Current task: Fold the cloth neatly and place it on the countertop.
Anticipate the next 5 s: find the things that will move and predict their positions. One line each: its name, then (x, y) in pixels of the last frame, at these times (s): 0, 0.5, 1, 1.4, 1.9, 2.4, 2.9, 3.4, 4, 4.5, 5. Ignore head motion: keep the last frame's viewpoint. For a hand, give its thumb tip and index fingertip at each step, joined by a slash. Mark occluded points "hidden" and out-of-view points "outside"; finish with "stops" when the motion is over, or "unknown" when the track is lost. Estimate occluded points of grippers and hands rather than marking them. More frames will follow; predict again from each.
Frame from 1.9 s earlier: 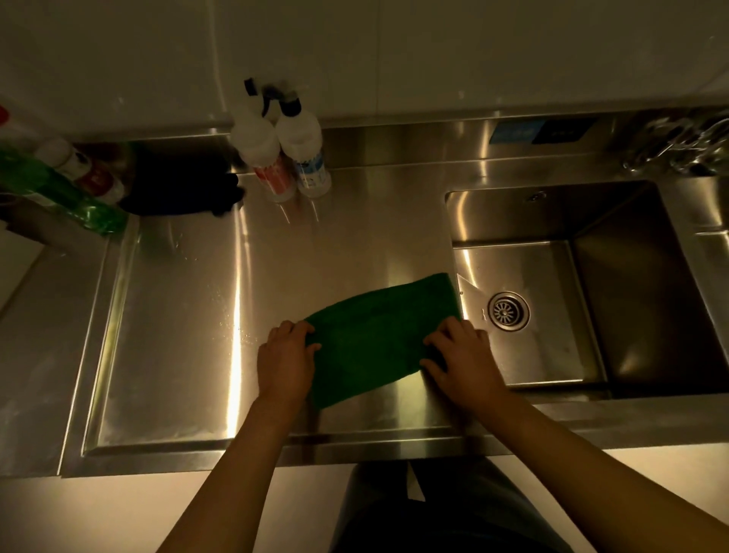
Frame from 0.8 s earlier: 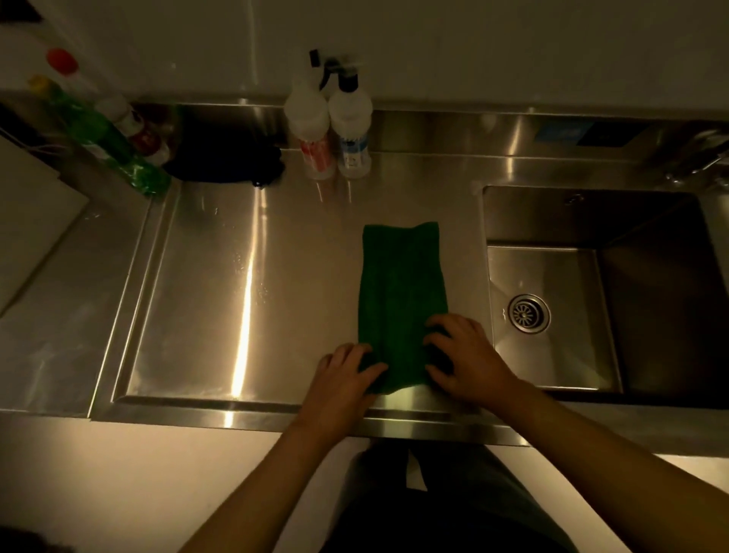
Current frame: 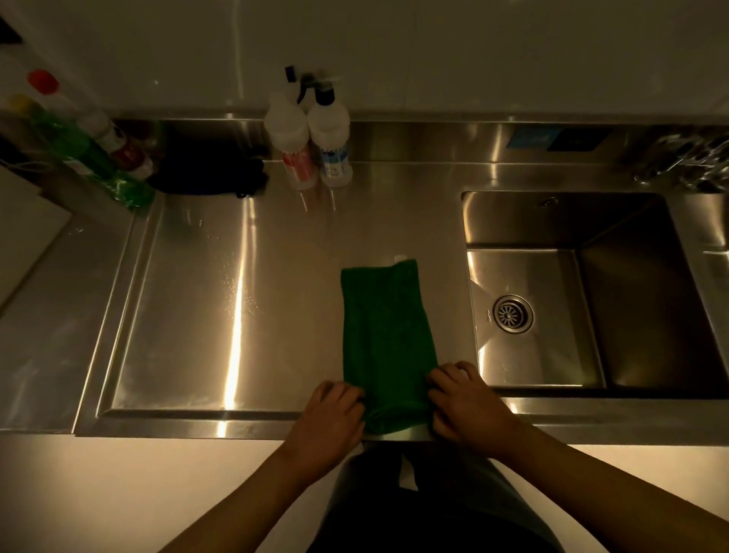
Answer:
green cloth: (387, 345) (386, 341) (381, 307) (374, 294) (376, 293) (379, 296) (380, 294) (385, 293) (388, 294) (390, 300) (268, 271)
left hand: (362, 426)/(361, 416) (359, 423)/(362, 411) (341, 295)/(342, 288) (342, 298)/(341, 290) (362, 331)/(358, 315) (353, 340)/(357, 328) (364, 307)/(360, 281) (372, 311)/(353, 273) (356, 291)/(344, 270) (356, 278)/(350, 271) (230, 253)/(231, 244)
right hand: (433, 417)/(435, 405) (430, 420)/(430, 401) (414, 286)/(416, 278) (377, 319)/(385, 302) (385, 301)/(392, 296) (406, 274)/(411, 274) (387, 310)/(381, 284) (421, 318)/(413, 276) (415, 267)/(413, 245) (401, 278)/(400, 264) (285, 252)/(285, 240)

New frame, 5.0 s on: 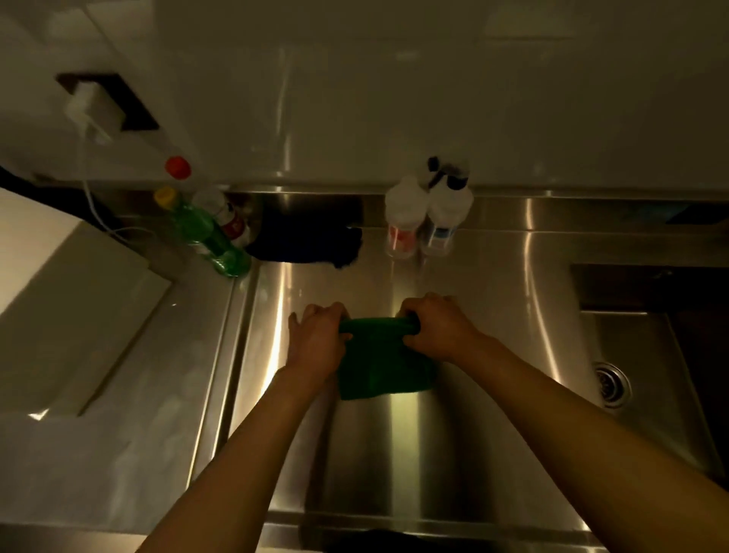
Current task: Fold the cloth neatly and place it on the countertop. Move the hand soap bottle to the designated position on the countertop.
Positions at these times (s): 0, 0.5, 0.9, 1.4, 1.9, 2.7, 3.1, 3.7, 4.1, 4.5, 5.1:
green cloth: (384, 357) (314, 262) (313, 242) (318, 248) (319, 246) (319, 246) (319, 246) hidden hidden hidden hidden
left hand: (343, 336)/(345, 326) (278, 244)/(279, 232) (282, 234)/(284, 209) (303, 264)/(301, 233) (298, 247)/(289, 226) (722, 332)/(716, 257) unknown
right hand: (406, 339)/(402, 324) (337, 248)/(338, 236) (338, 243)/(331, 215) (333, 255)/(335, 223) (365, 276)/(371, 242) outside unknown

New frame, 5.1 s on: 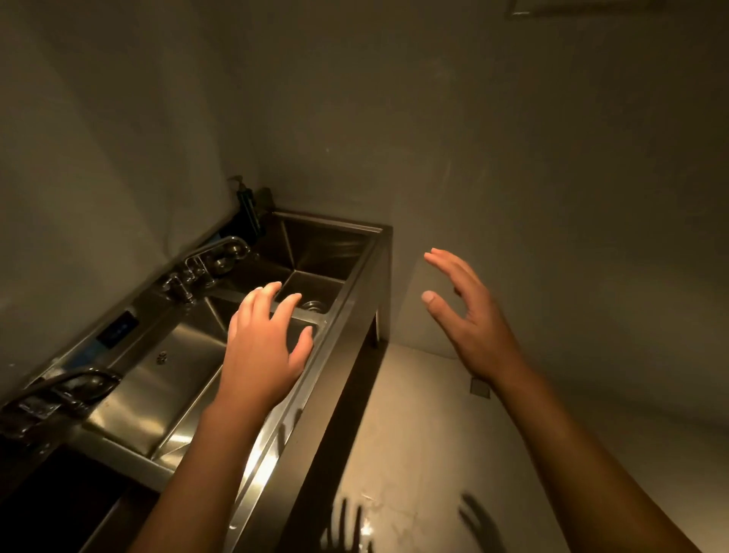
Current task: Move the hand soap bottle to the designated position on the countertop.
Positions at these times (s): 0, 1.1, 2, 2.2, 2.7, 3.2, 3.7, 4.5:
dark green pump soap bottle: (248, 210) (248, 210) (248, 210) (248, 210) (248, 210) (249, 204) (250, 199) (236, 167)
left hand: (308, 327)/(295, 295) (289, 203)/(276, 185) (236, 195)/(219, 188) (237, 187)/(219, 182) (240, 204)/(224, 204) (239, 219)/(220, 218) (240, 221)/(222, 221) (226, 233)/(195, 232)
right hand: (427, 293)/(426, 255) (359, 153)/(354, 136) (278, 147)/(270, 135) (277, 148)/(269, 138) (258, 177)/(252, 168) (247, 204)/(241, 192) (248, 198)/(244, 190) (238, 169)/(223, 152)

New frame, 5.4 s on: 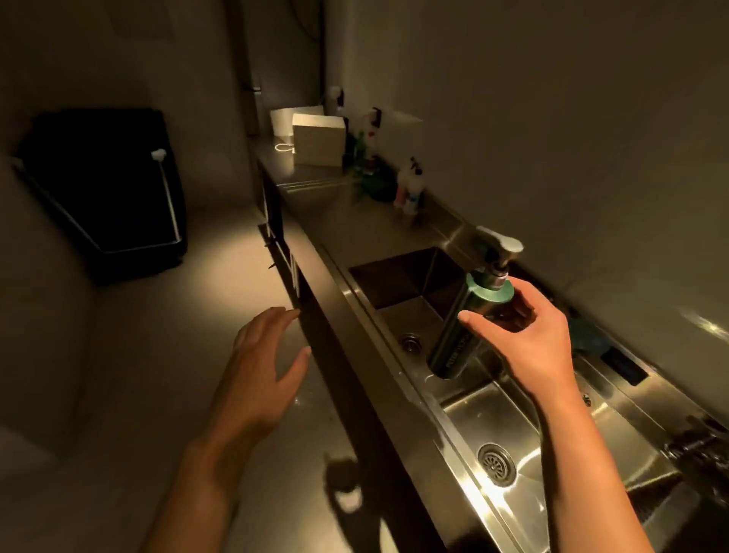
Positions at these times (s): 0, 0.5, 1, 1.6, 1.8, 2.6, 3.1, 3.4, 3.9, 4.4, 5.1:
dark green pump soap bottle: (470, 320) (384, 252) (374, 207) (334, 181) (321, 167) (333, 167) (369, 162) (382, 174) (403, 181) (421, 193) (422, 194)
left hand: (306, 349)/(298, 307) (248, 295)/(238, 270) (264, 232)/(254, 218) (245, 190)/(239, 175) (244, 163)/(242, 150) (288, 163)/(292, 151) (332, 149)/(336, 141) (348, 155)/(355, 150) (365, 159)/(373, 150) (379, 161)/(389, 156) (386, 167)/(396, 164)
right hand: (464, 318)/(487, 277) (378, 251)/(392, 220) (369, 205)/(379, 183) (330, 181)/(338, 159) (315, 166)/(325, 146) (326, 162)/(341, 150) (363, 160)/(378, 146) (374, 170)/(391, 159) (397, 180)/(412, 168) (415, 190)/(427, 183) (422, 192)/(428, 182)

